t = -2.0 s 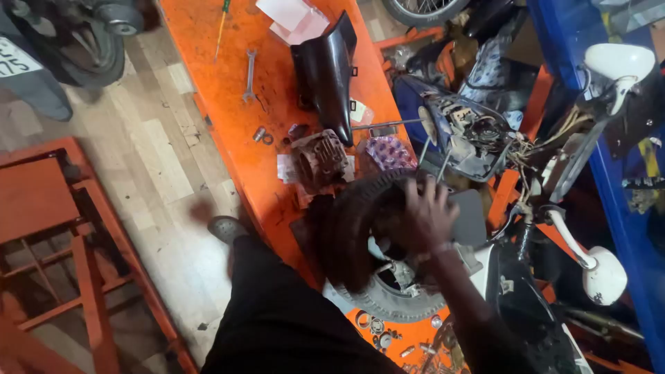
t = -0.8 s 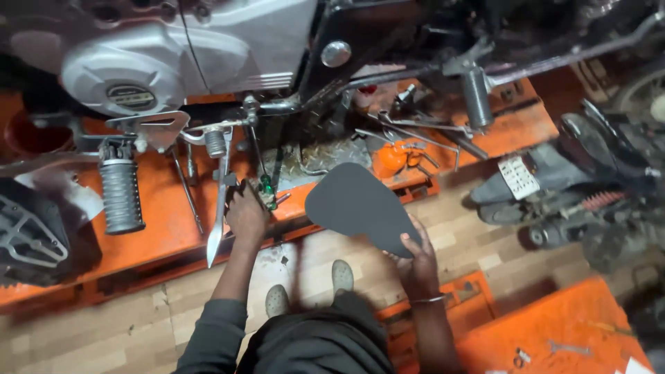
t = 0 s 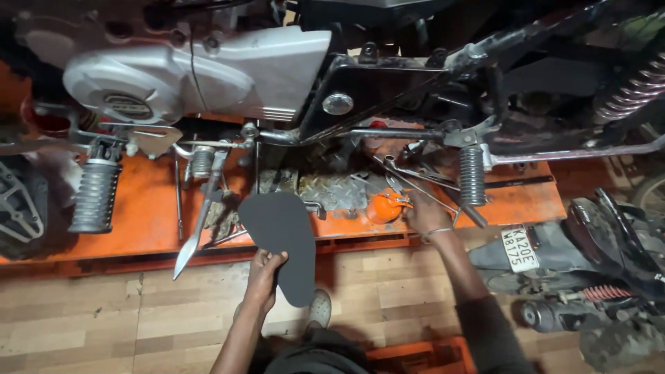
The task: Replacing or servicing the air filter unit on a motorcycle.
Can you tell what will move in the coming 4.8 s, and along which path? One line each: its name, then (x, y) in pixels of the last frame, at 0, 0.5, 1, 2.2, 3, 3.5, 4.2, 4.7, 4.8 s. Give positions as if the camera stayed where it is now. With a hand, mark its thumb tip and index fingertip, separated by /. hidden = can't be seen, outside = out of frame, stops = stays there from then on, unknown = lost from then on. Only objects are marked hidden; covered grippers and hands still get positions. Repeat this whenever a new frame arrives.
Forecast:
dark grey foam air filter: (284, 241) (284, 254) (267, 242) (276, 235) (300, 259) (253, 272) (231, 233) (186, 284) (178, 287)
orange oil can: (384, 207) (346, 290) (327, 325) (350, 324) (389, 219) stops
left hand: (284, 255)/(283, 240) (275, 252)/(284, 241) (256, 237)/(270, 227) (261, 231)/(273, 227) (285, 254)/(282, 237) (236, 248)/(248, 212) (188, 217)/(227, 173) (180, 218)/(212, 196) (189, 225)/(222, 193)
right hand: (407, 208)/(411, 193) (378, 280)/(368, 281) (360, 316)/(349, 311) (377, 323)/(366, 319) (345, 262)/(378, 227) (257, 260)/(272, 233) (182, 307)/(191, 235) (198, 300)/(183, 259) (208, 271)/(198, 229)

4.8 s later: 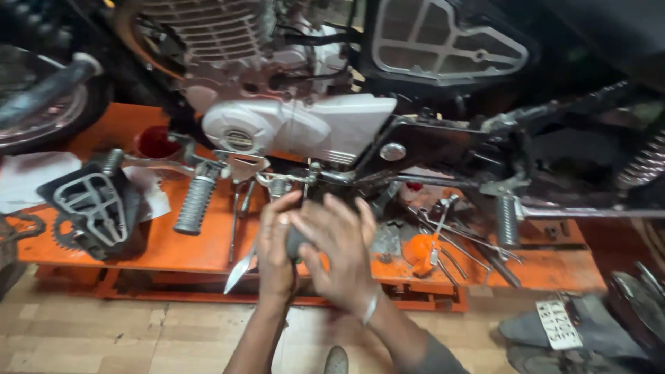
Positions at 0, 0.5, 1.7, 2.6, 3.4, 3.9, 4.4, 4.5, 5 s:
dark grey foam air filter: (295, 241) hidden (362, 217) (426, 50) (423, 57) (428, 39) (424, 46) (426, 43) (430, 40)
left hand: (283, 216)/(301, 199) (322, 223)/(325, 177) (300, 190)/(276, 173) (393, 11)/outside (385, 14)/(389, 1) (402, 66)/outside (407, 84)/(410, 65) (414, 82)/(413, 66) (406, 86)/(426, 66)
right hand: (298, 246)/(294, 216) (317, 237)/(342, 184) (411, 216)/(408, 203) (494, 65)/(524, 52) (489, 70)/(493, 54) (457, 73)/(495, 39) (455, 74)/(474, 60) (452, 75)/(474, 60) (488, 96)/(487, 70)

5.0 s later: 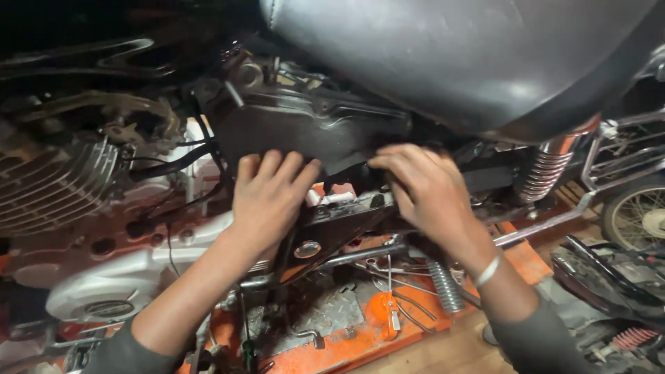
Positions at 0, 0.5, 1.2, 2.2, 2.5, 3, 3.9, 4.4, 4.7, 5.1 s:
dark grey foam air filter: (306, 137) (326, 136) (314, 148) (306, 166) (308, 164) (313, 167) (311, 165) (331, 165) (319, 166) (324, 163)
left hand: (300, 190)/(313, 164) (325, 171)/(308, 178) (282, 222)/(296, 182) (247, 198)/(224, 158) (278, 208)/(233, 157) (275, 188)/(257, 138) (268, 177)/(278, 126) (272, 192)/(284, 129) (282, 187)/(281, 134) (293, 185)/(279, 131)
right hand: (390, 181)/(379, 158) (373, 191)/(396, 139) (386, 177)/(391, 147) (270, 190)/(237, 143) (268, 188)/(234, 136) (343, 199)/(350, 143) (342, 185)/(350, 138) (369, 167)/(392, 146) (317, 175)/(347, 162) (310, 186)/(340, 162)

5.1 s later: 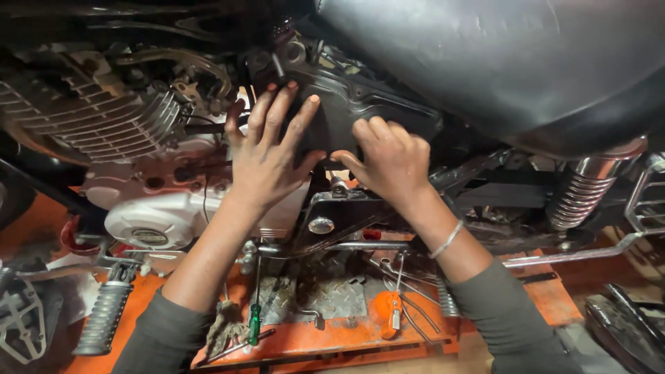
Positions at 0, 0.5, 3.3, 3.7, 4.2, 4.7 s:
dark grey foam air filter: (341, 123) (360, 139) (340, 130) (340, 130) hidden hidden
black air filter cover with metal grid: (28, 322) (28, 322) (189, 315) (359, 185) (377, 145) (374, 131)
right hand: (333, 157)/(364, 139) (360, 158)/(379, 149) outside/(281, 343) (451, 271)/(462, 178) (456, 188)/(506, 150) (431, 194)/(496, 140)

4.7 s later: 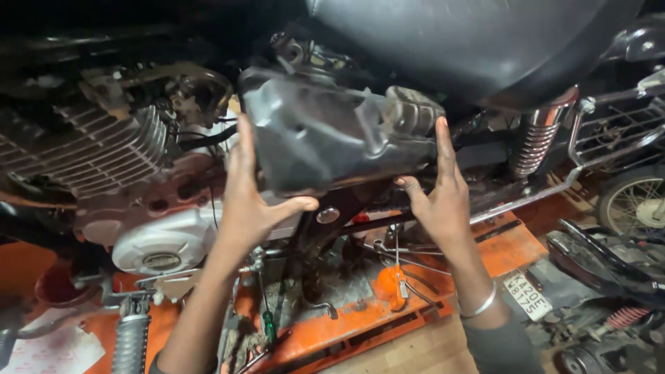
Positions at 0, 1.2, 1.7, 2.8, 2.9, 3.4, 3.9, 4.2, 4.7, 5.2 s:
black air filter cover with metal grid: (338, 130) (333, 118) (328, 123) (352, 137) (356, 141) (346, 145) (348, 139) (352, 130) (340, 111) (336, 119)
left hand: (314, 204)/(237, 114) (317, 183)/(250, 134) (307, 181)/(251, 135) (310, 163)/(285, 138) (309, 161)/(287, 131) (314, 163)/(278, 129) (314, 168)/(266, 132) (288, 173)/(268, 148) (283, 157)/(263, 146) (296, 145)/(270, 144)
right hand: (399, 178)/(445, 119) (401, 154)/(416, 100) (397, 154)/(408, 102) (391, 163)/(418, 105) (396, 159)/(421, 103) unknown

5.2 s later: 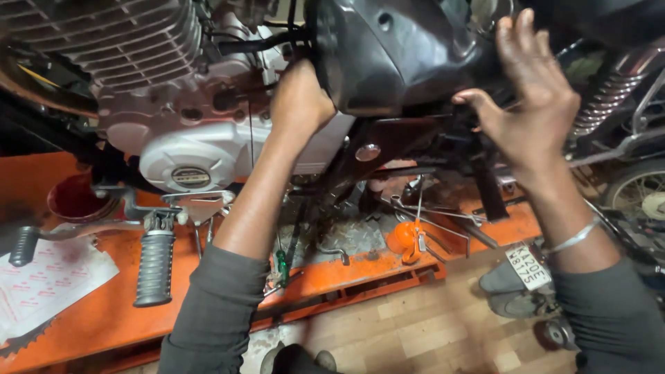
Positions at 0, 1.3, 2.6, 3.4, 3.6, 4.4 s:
black air filter cover with metal grid: (403, 52) (421, 34) (400, 112) (407, 77) (407, 74) (399, 67)
left hand: (345, 82)/(314, 78) (383, 89)/(340, 51) (345, 99)/(328, 98) (364, 84)/(332, 29) (365, 83)/(334, 24) (365, 76)/(327, 46)
right hand: (452, 99)/(502, 22) (625, 141)/(581, 100) outside (353, 239)/(358, 238) (361, 235)/(362, 232) (339, 103)/(348, 108)

